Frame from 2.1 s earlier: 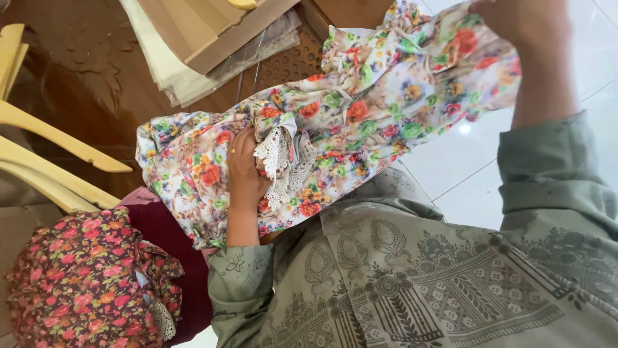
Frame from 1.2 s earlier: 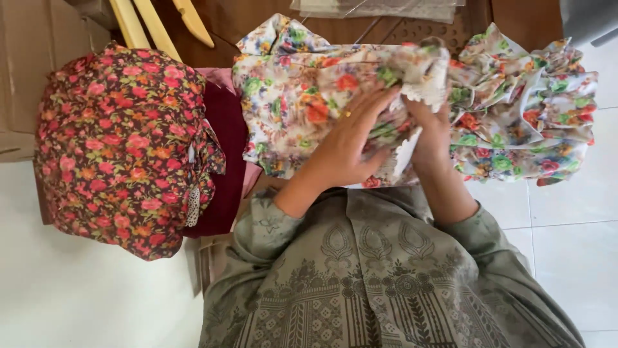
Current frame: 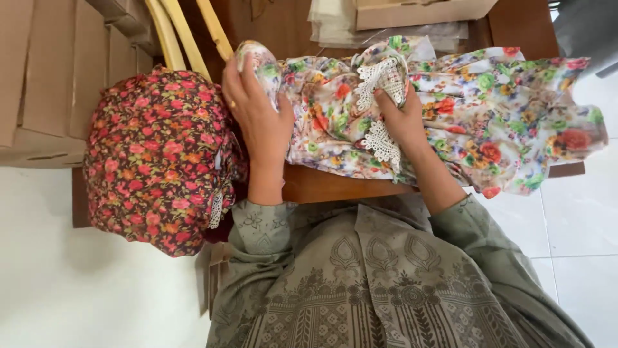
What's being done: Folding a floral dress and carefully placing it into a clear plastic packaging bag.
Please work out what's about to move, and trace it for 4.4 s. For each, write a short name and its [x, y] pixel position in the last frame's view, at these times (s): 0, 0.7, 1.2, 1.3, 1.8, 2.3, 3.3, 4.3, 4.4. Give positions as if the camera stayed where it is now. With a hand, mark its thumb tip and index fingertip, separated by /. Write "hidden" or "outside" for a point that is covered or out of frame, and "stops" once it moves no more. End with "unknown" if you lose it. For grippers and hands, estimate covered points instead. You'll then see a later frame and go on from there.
white floral dress with lace collar: [406, 116] [395, 124] [392, 117] [397, 115] [407, 118] [454, 106] [433, 104] [365, 94] [360, 95]
left hand: [276, 93]/[244, 55] [366, 128]/[355, 87] [354, 127]/[342, 88] [338, 123]/[327, 91] [277, 135]/[242, 115] [405, 123]/[400, 66] [354, 92]/[331, 75] [347, 99]/[340, 33] [356, 106]/[367, 45]
right hand: [381, 91]/[385, 79] [584, 122]/outside [485, 96]/[488, 87] [489, 97]/[494, 84] [342, 156]/[336, 128] [483, 91]/[446, 81] [401, 100]/[408, 71] [402, 66]/[390, 62] [450, 45]/[433, 39]

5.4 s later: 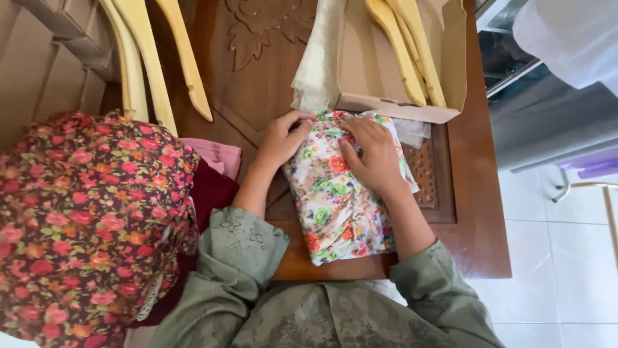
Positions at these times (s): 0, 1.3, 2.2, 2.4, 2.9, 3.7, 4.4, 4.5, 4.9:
white floral dress with lace collar: [346, 189] [346, 190] [339, 190] [326, 208] [326, 190] stops
clear plastic bag: hidden hidden hidden hidden hidden hidden hidden [386, 91] [414, 121]
left hand: [310, 124]/[312, 118] [304, 131]/[305, 125] [313, 188]/[286, 169] [303, 201]/[272, 177] [433, 159]/[439, 130] [374, 103]/[364, 80] [355, 84]/[357, 81] [359, 83]/[361, 74] [399, 157]/[404, 150]
right hand: [342, 143]/[343, 126] [389, 136]/[392, 123] [375, 164]/[356, 152] [373, 181]/[362, 182] [418, 105]/[426, 102] [429, 93]/[444, 86] [444, 83]/[459, 79] [444, 84]/[458, 80] [445, 87]/[461, 84]

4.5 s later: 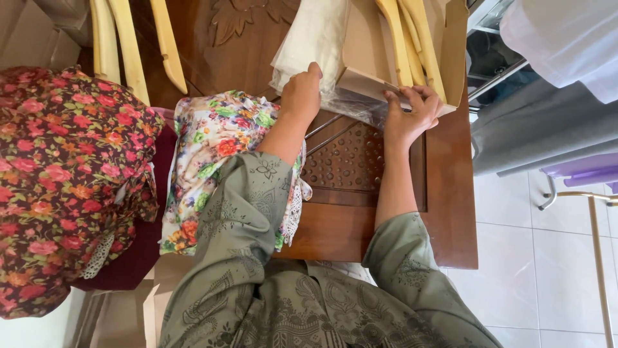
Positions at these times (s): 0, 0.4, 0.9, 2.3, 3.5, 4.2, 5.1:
clear plastic bag: [338, 97] [358, 124] [343, 111] [324, 73] [302, 80] stops
left hand: [312, 86]/[315, 77] [342, 158]/[348, 151] [239, 79]/[233, 71] [186, 29]/[192, 12] [168, 25]/[172, 16] [200, 28]/[192, 18] [209, 29]/[202, 18]
right hand: [388, 95]/[400, 92] [389, 97]/[402, 95] [392, 102]/[404, 93] [411, 91]/[413, 87] [377, 96]/[378, 100] [377, 96]/[377, 101] [372, 99]/[374, 104]

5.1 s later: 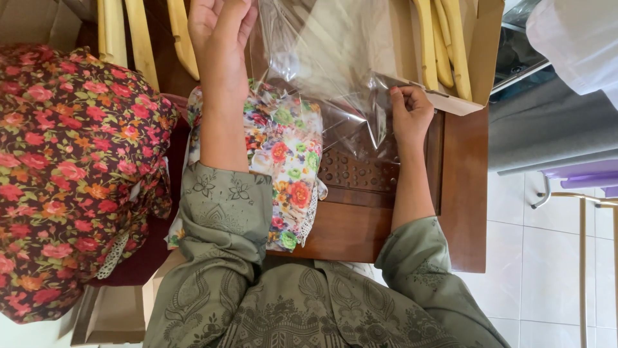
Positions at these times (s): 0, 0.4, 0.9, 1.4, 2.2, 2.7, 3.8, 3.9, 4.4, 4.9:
clear plastic bag: [326, 66] [324, 66] [323, 69] [322, 69] [322, 74] [322, 76] [323, 80] [327, 79] [344, 78] [344, 76]
left hand: outside outside [239, 1]/outside [240, 3]/outside [244, 6]/[240, 8] [248, 10]/[244, 14] [258, 11]/[248, 31] [256, 13]/[251, 29] [363, 118]/[374, 53] [357, 136]/[384, 106]
right hand: [395, 89]/[396, 94] [393, 88]/[393, 95] [391, 90]/[391, 97] [390, 90]/[391, 97] [385, 94]/[386, 99] [381, 97]/[383, 100] [384, 97]/[384, 103] [389, 95]/[389, 102] [416, 86]/[409, 93] [423, 88]/[419, 88]

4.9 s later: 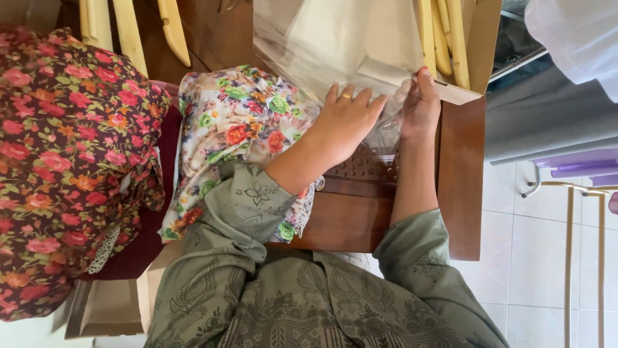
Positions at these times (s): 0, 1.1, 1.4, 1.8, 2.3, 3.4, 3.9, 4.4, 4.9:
clear plastic bag: [343, 58] [350, 59] [355, 56] [362, 51] [356, 51] [361, 66] [379, 76] [443, 56] [455, 102]
left hand: [356, 124]/[384, 92] [392, 148]/[418, 97] [383, 111]/[403, 92] [359, 96]/[374, 86] [363, 95]/[369, 90] [371, 113]/[375, 109] [383, 100]/[372, 92] [405, 62]/[409, 42] [399, 77]/[405, 60]
right hand: [425, 71]/[421, 71] [433, 62]/[419, 61] [434, 66]/[423, 64] [437, 69]/[428, 69] [431, 67]/[424, 67] [423, 68]/[414, 62] [454, 87]/[423, 85] [414, 105]/[361, 91] [518, 117]/[511, 93]

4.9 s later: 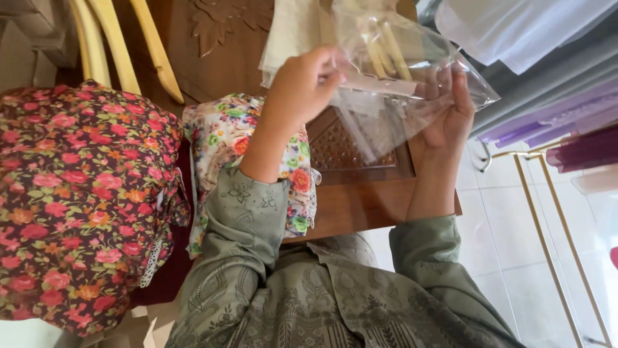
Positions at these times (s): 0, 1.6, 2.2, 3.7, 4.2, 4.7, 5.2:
white floral dress with lace collar: [241, 155] [284, 145] [367, 177] [448, 186] [418, 178] [401, 188] [411, 185]
clear plastic bag: [406, 82] hidden [303, 62] [307, 128] [309, 88] [324, 79] [279, 125]
right hand: [468, 82]/[459, 63] [285, 171]/[291, 150] [383, 188]/[390, 160] [433, 212]/[453, 171] [432, 208]/[445, 161] [419, 205]/[429, 168] [426, 211]/[444, 172]

